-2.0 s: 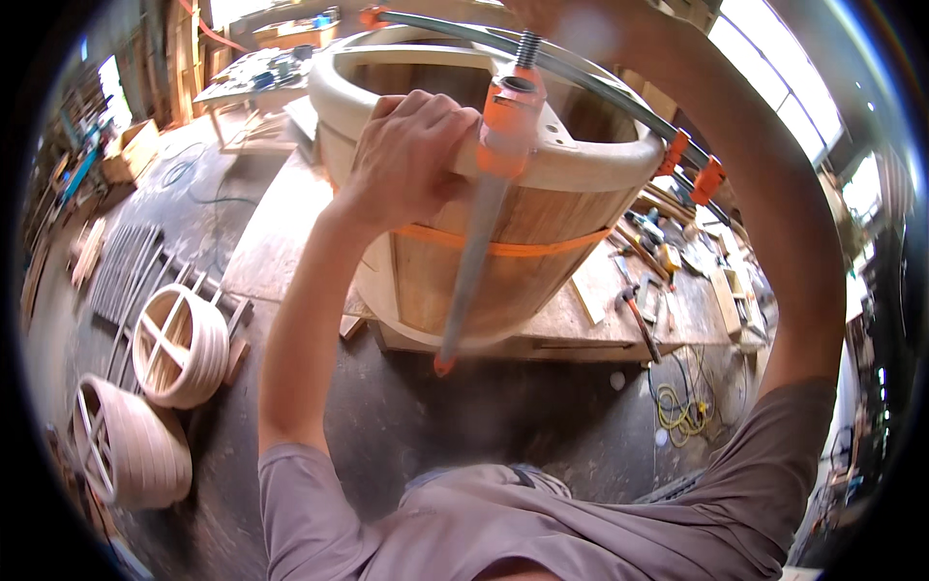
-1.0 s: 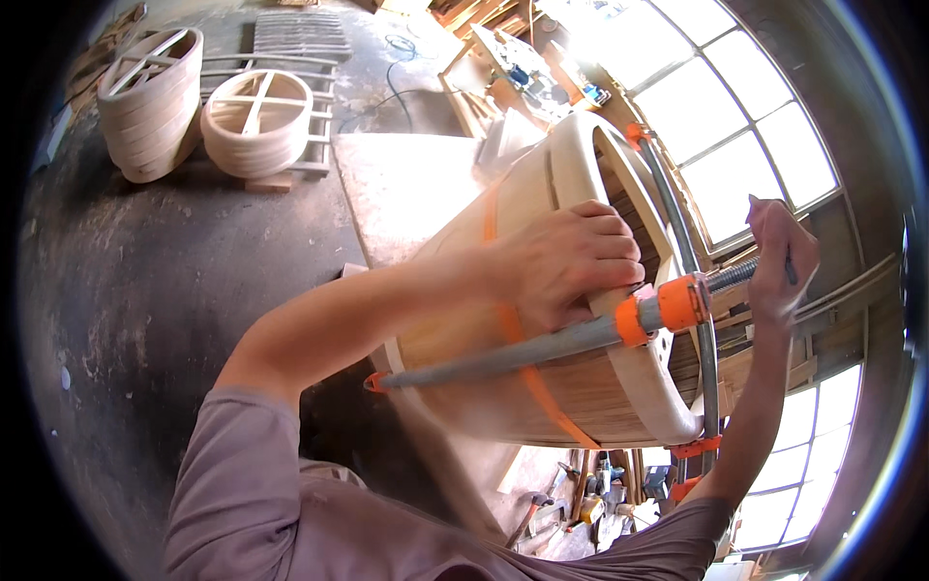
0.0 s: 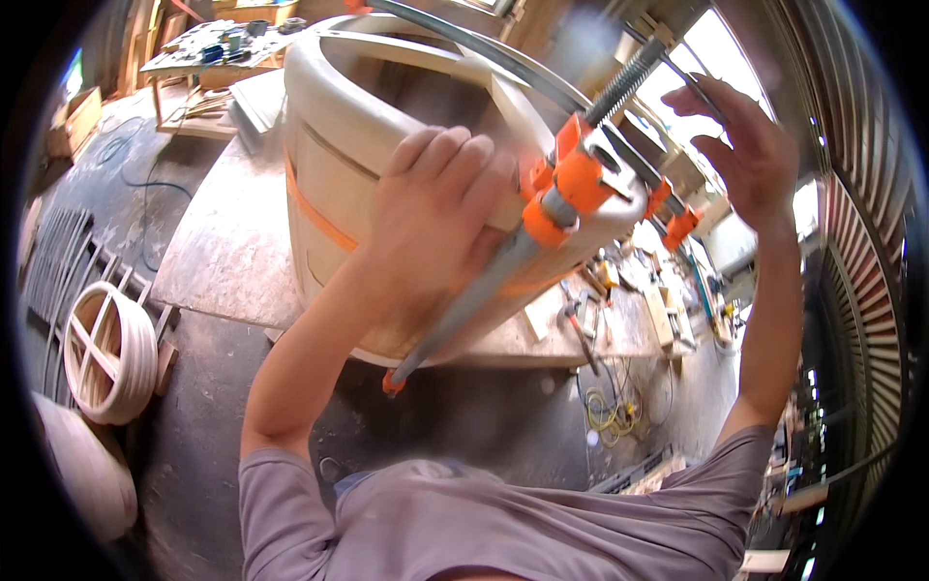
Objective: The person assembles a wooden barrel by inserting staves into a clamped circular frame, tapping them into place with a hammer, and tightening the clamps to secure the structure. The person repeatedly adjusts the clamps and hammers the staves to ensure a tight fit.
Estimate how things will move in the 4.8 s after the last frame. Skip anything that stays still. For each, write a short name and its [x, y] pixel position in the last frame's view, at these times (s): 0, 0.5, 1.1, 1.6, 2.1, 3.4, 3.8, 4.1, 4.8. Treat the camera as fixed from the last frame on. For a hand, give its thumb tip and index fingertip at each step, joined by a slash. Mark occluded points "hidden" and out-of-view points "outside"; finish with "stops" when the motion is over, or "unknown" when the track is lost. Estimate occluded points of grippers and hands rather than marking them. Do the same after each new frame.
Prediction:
steel pipe clamp with orange jaws: [515, 254] [511, 254] [479, 286] [450, 287] [491, 266] [408, 309] stops
left hand: [497, 224]/[511, 156] [500, 243]/[501, 164] [482, 200]/[474, 167] [493, 185]/[491, 176] [439, 201]/[435, 154] [326, 150]/[304, 112] [397, 431]/[396, 431] [445, 503]/[444, 503] [466, 500]/[461, 499]
right hand: [690, 131]/[682, 76] [680, 52]/[661, 20] [711, 69]/[689, 56] [694, 67]/[687, 46] [742, 102]/[707, 44] [648, 186]/[664, 129] [589, 207]/[615, 174] [580, 201]/[562, 202] [587, 206]/[572, 211]

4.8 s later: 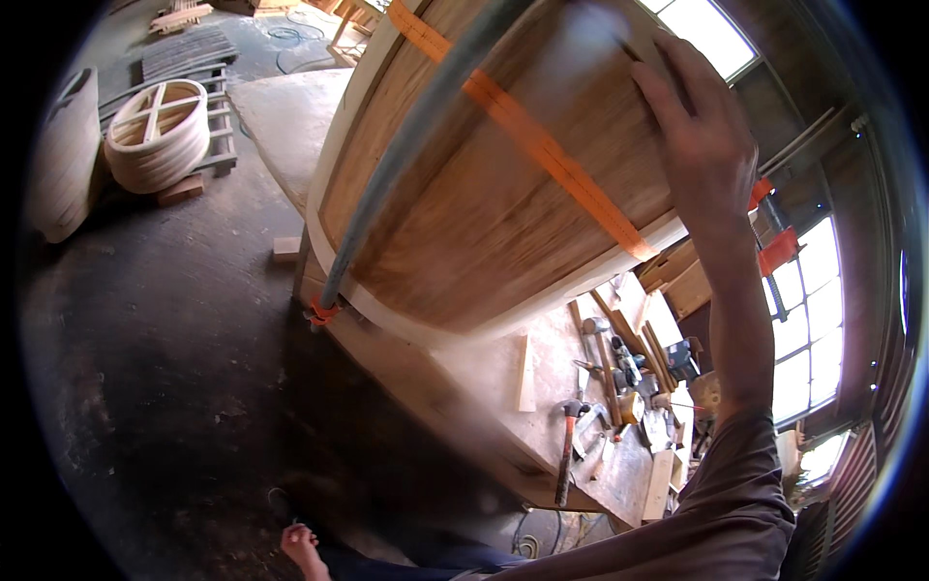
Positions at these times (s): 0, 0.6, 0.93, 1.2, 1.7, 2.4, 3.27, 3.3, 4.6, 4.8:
claw hammer with orange handle: [568, 447] [568, 447] [568, 447] [568, 447] [568, 447] hidden [550, 430] [549, 428] [416, 483] [413, 498]
left hand: [306, 531]/[301, 525] [335, 548]/[333, 546] [338, 547]/[337, 545] [343, 539]/[340, 537] [339, 551]/[337, 549] [260, 527]/[258, 526] [347, 432]/[347, 423] [357, 431]/[357, 423] [186, 371]/[188, 370] [211, 396]/[214, 391]
right hand: [671, 102]/[649, 67] [683, 131]/[674, 114] [660, 104]/[662, 83] [653, 81]/[661, 58] [630, 38]/[653, 16] [577, 35]/[602, 29] [544, 447]/[551, 450] [543, 445]/[549, 448] [394, 494]/[392, 504] [388, 510]/[389, 520]

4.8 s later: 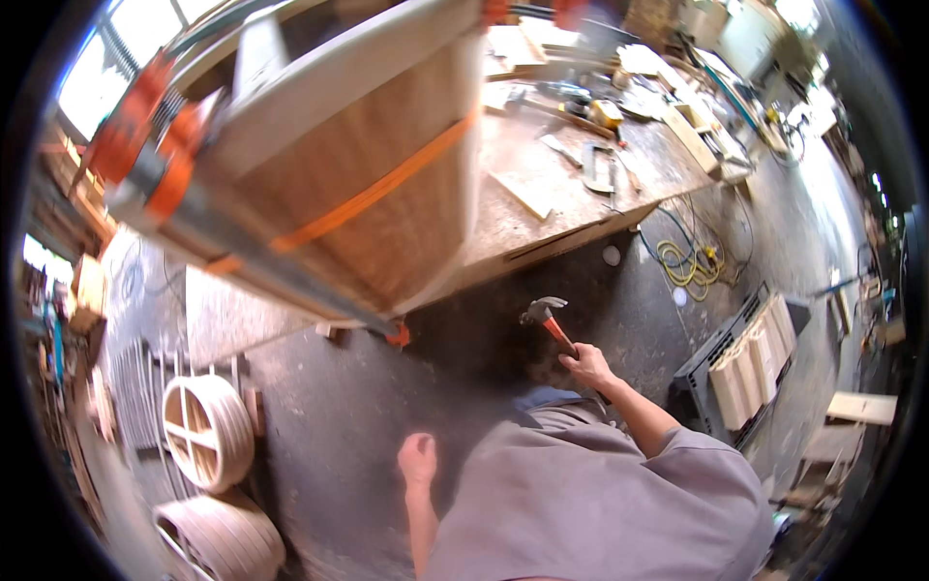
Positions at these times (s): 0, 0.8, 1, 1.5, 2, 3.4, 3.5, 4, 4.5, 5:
claw hammer with orange handle: [562, 337] [640, 316] [653, 309] [666, 300] [643, 330] [278, 348] [280, 343] [313, 337] [303, 348] [295, 336]
left hand: [431, 442]/[428, 438] [547, 212]/[545, 206] [559, 174]/[558, 169] [587, 203]/[589, 201] [539, 340]/[545, 331] [282, 444]/[281, 438] [271, 428]/[270, 421] [225, 380]/[228, 376] [264, 454]/[268, 454] [240, 446]/[245, 448]
right hand: [561, 358]/[569, 361] [618, 353]/[622, 360] [630, 350]/[633, 358] [639, 342]/[641, 352] [639, 356]/[643, 359] [310, 366]/[318, 359] [308, 361]/[317, 353] [319, 363]/[326, 355] [322, 368]/[328, 364] [310, 360]/[317, 361]

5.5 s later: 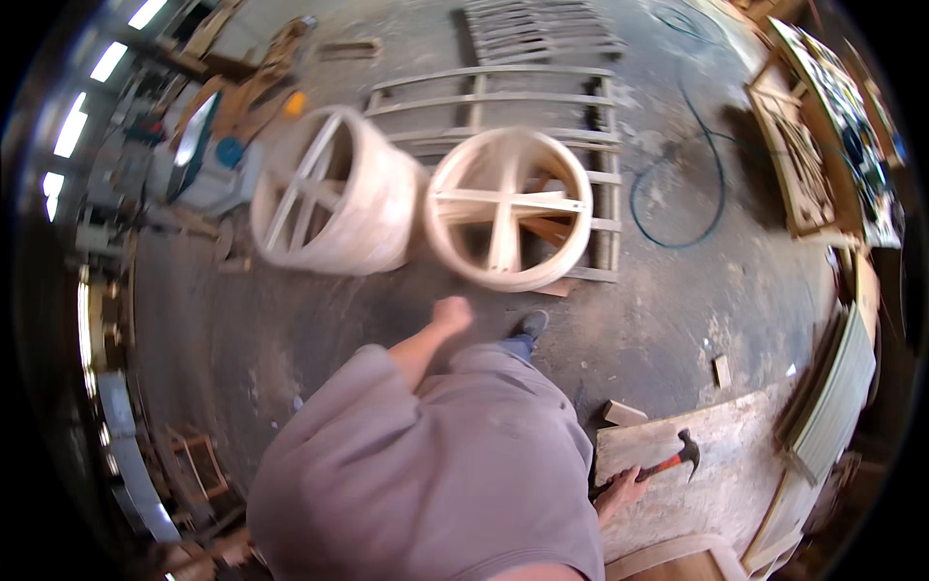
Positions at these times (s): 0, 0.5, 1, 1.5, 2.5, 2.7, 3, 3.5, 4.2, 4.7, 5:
claw hammer with orange handle: [660, 466] [689, 400] [775, 381] [806, 368] [802, 321] [745, 350] [679, 377] [522, 512] hidden hidden hidden
curved wooden strip: hidden hidden [893, 214] [889, 213] [890, 241] hidden hidden hidden hidden hidden hidden
left hand: [466, 312]/[466, 313] [506, 243]/[510, 242] [752, 210]/[753, 208] [872, 239]/[868, 224] [893, 259]/[898, 260] [881, 389]/[892, 397] unknown
right hand: [637, 465]/[633, 469] [674, 397]/[672, 400] [765, 371]/[765, 376] [803, 341]/[798, 352] [804, 306]/[797, 313] [753, 330]/[743, 334] [695, 361]/[688, 358] [549, 489]/[546, 489] unknown

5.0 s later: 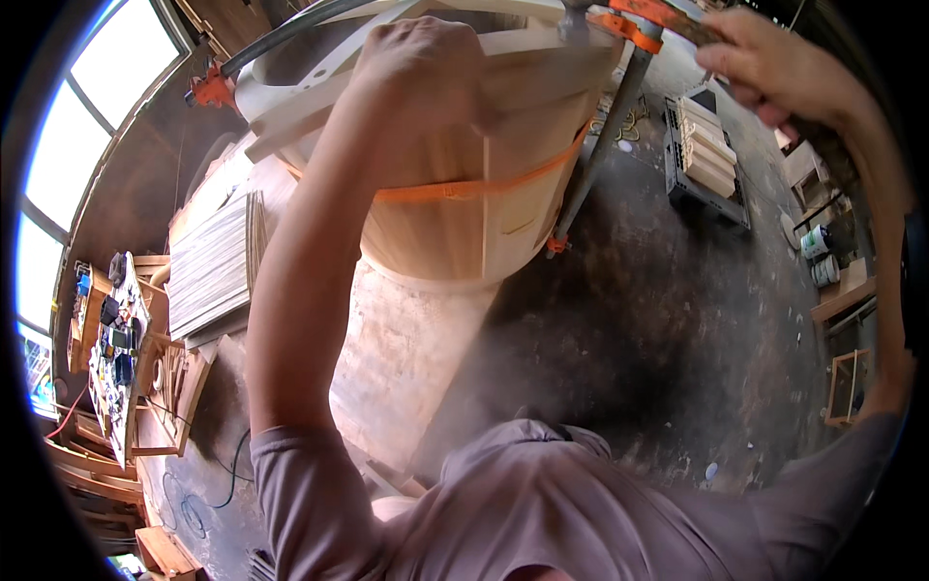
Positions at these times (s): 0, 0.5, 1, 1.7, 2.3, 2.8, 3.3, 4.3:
claw hammer with orange handle: [682, 26] [672, 37] [676, 33] [787, 66] [730, 98] [595, 287] [468, 314] [455, 315]
curved wooden strip: [421, 70] [409, 75] [437, 64] [480, 54] [457, 55] [237, 278] [307, 341] [360, 381]
wide putty knife with wooden handle: [332, 211] [332, 211] [332, 211] [332, 211] [332, 211] [332, 211] [332, 211] [340, 178]
left hand: [481, 130]/[448, 69] [471, 137]/[437, 78] [506, 96]/[438, 57] [524, 123]/[475, 62] [526, 116]/[480, 53] [317, 233]/[242, 247] [354, 326]/[331, 326] [373, 185]/[363, 188]
right hand: [706, 48]/[713, 61] [692, 68]/[693, 61] [699, 68]/[711, 84] outside [684, 63]/[690, 67] [605, 302]/[608, 299] [486, 322]/[481, 307] [407, 101]/[407, 21]

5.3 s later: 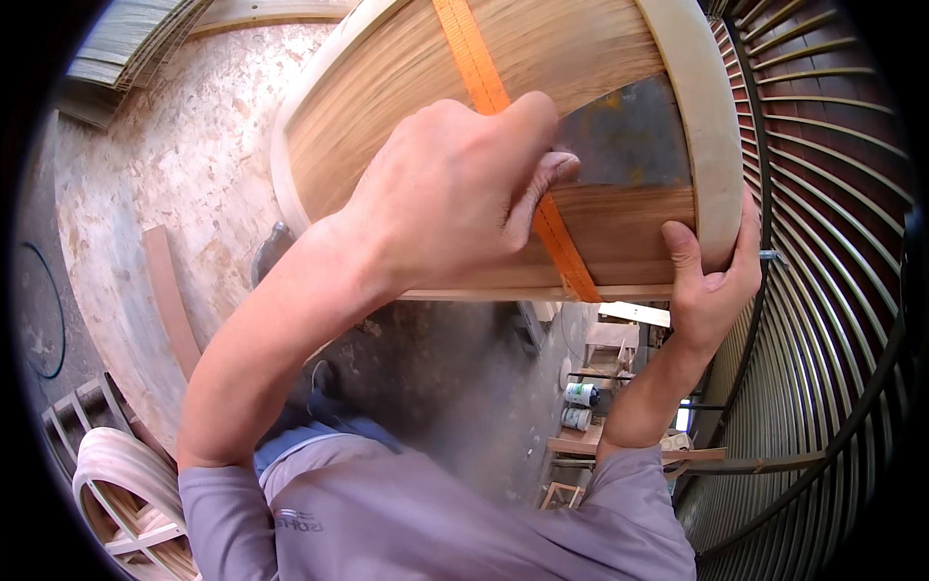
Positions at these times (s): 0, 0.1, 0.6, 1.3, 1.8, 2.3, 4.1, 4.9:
steel pipe clamp with orange jaws: [769, 256] [769, 256] [769, 256] [769, 256] [769, 256] [769, 256] [565, 241] [568, 237]
wide putty knife with wooden handle: [581, 148] [576, 144] [658, 225] hidden hidden hidden hidden hidden
left hand: [551, 160]/[519, 155] [540, 150]/[507, 149] [636, 224]/[735, 188] [657, 245]/[686, 235] [667, 257]/[702, 234] [657, 259]/[689, 245] [605, 257]/[593, 250] [605, 257]/[587, 247]
right hand: [666, 221]/[730, 174] [667, 217]/[731, 169] [627, 255]/[706, 240] [456, 375]/[459, 372] [469, 321]/[474, 318] [519, 284]/[525, 281] [753, 229]/[756, 212] [774, 251]/[786, 238]

